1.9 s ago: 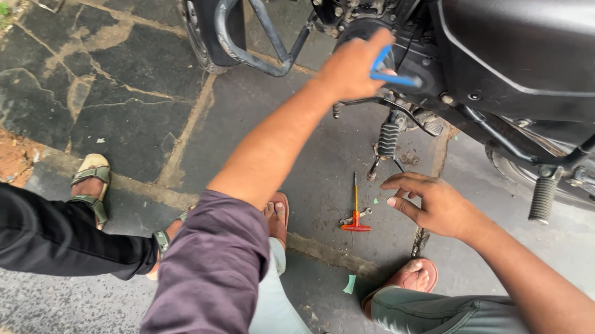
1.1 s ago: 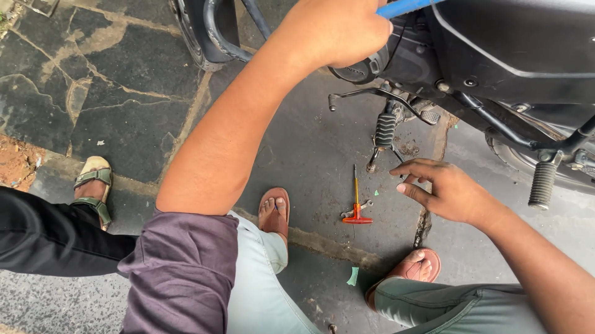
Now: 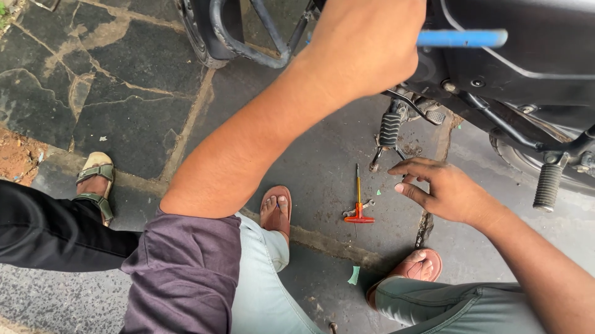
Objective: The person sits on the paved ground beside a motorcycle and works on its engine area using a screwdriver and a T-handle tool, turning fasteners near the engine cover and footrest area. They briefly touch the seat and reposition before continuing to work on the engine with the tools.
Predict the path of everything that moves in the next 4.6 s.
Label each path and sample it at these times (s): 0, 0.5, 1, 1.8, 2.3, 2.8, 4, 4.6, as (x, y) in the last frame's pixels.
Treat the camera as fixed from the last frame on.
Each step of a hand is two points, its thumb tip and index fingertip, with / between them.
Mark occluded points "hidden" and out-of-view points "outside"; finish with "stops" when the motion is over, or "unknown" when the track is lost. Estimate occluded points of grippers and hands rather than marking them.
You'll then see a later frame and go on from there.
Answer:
blue T-handle socket wrench: (428, 39) (418, 24) (421, 10) (413, 16) hidden hidden (384, 133) (397, 142)
left hand: (399, 28)/(404, 19) (395, 27)/(396, 18) (406, 11)/(403, 14) (392, 32)/(382, 38) (413, 22)/(401, 33) unknown
right hand: (399, 191)/(393, 174) (400, 192)/(395, 174) (398, 192)/(392, 175) (399, 193)/(394, 176) (398, 193)/(393, 175) (397, 193)/(391, 177) (399, 195)/(385, 175) (398, 201)/(400, 185)

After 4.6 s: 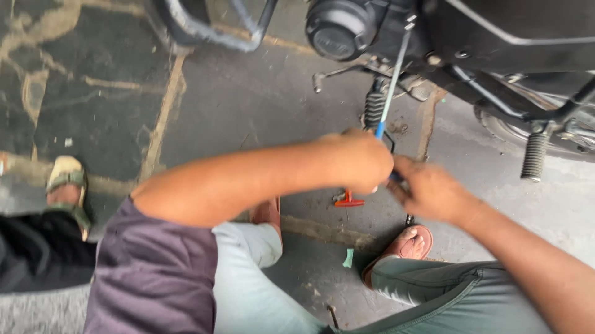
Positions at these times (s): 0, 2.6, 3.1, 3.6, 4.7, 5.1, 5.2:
blue T-handle socket wrench: (382, 123) hidden (403, 0) outside hidden (360, 7) (370, 24)
right hand: (387, 184)/(388, 167) (379, 183)/(371, 157) (380, 187)/(370, 161) (374, 190)/(363, 164) (375, 195)/(365, 171) stops

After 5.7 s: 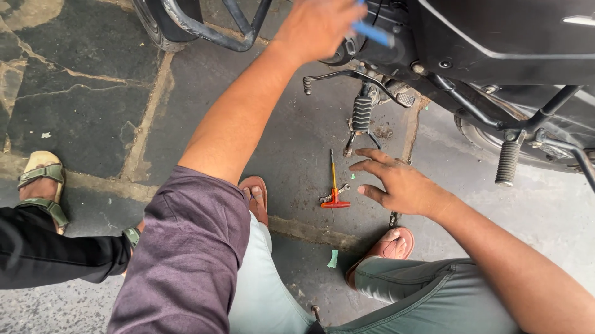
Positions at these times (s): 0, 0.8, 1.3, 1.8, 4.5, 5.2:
blue T-handle socket wrench: (361, 26) (361, 2) (361, 12) (368, 6) (378, 28) (362, 24)
left hand: (353, 28)/(356, 12) (351, 9)/outside (353, 15)/(361, 3) (354, 10)/outside (387, 5)/(377, 4) (377, 6)/(367, 1)

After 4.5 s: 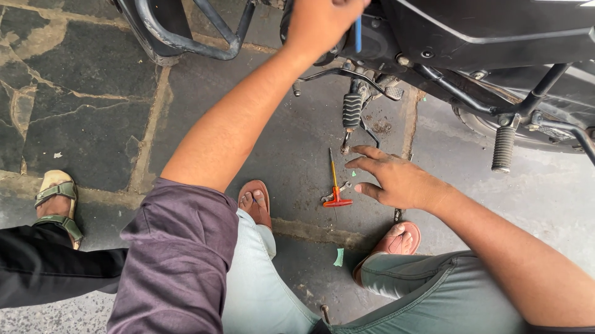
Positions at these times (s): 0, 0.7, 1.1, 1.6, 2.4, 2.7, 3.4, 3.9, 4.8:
blue T-handle socket wrench: (358, 26) (343, 23) (337, 14) (344, 28) (324, 3) (334, 14) (313, 13) (262, 33) (307, 14)
left hand: (364, 2)/(354, 2) (354, 4)/(345, 1) (347, 16)/(336, 11) outside/(341, 6) (324, 15)/(329, 8) (339, 13)/(338, 23) (304, 26)/(304, 12) (271, 53)/(272, 40) (307, 26)/(294, 16)
right hand: (359, 191)/(349, 167) (359, 188)/(349, 165) (361, 192)/(349, 167) (360, 190)/(349, 166) (361, 188)/(352, 167) (361, 189)/(352, 167) (354, 189)/(340, 161) (350, 200)/(332, 169) (314, 1)/(286, 32)

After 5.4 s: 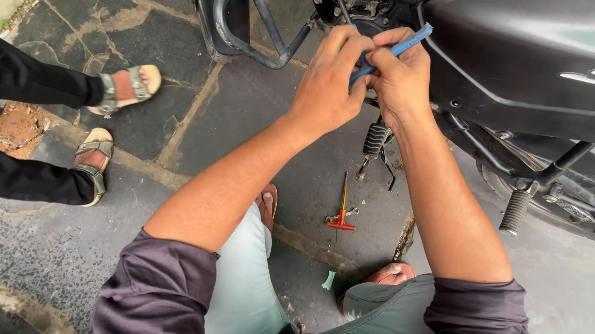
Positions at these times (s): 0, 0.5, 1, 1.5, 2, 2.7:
blue T-handle socket wrench: (363, 60) (363, 50) (364, 38) (367, 42) (368, 43) (374, 51)
left hand: (360, 80)/(370, 48) (364, 77)/(363, 40) (367, 72)/(357, 10) (368, 80)/(362, 19) stops
right hand: (373, 51)/(380, 40) (365, 48)/(371, 35) (377, 41)/(382, 31) (376, 41)/(381, 33) (380, 40)/(383, 36) (367, 49)/(366, 41)

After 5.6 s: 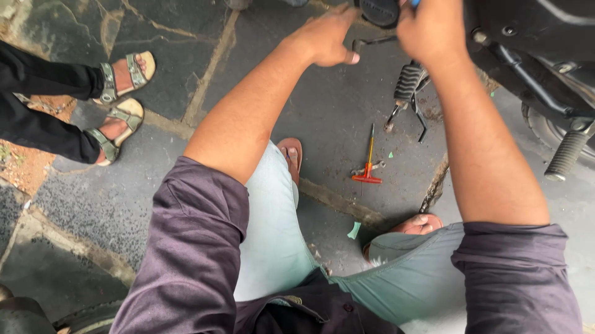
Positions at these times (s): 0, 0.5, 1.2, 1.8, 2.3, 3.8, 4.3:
blue T-handle socket wrench: hidden (364, 20) (397, 2) outside (396, 7) outside outside
left hand: (354, 59)/(357, 7) (361, 41)/outside (365, 32)/outside (353, 20)/outside outside (332, 32)/(328, 2) (330, 37)/(322, 1)

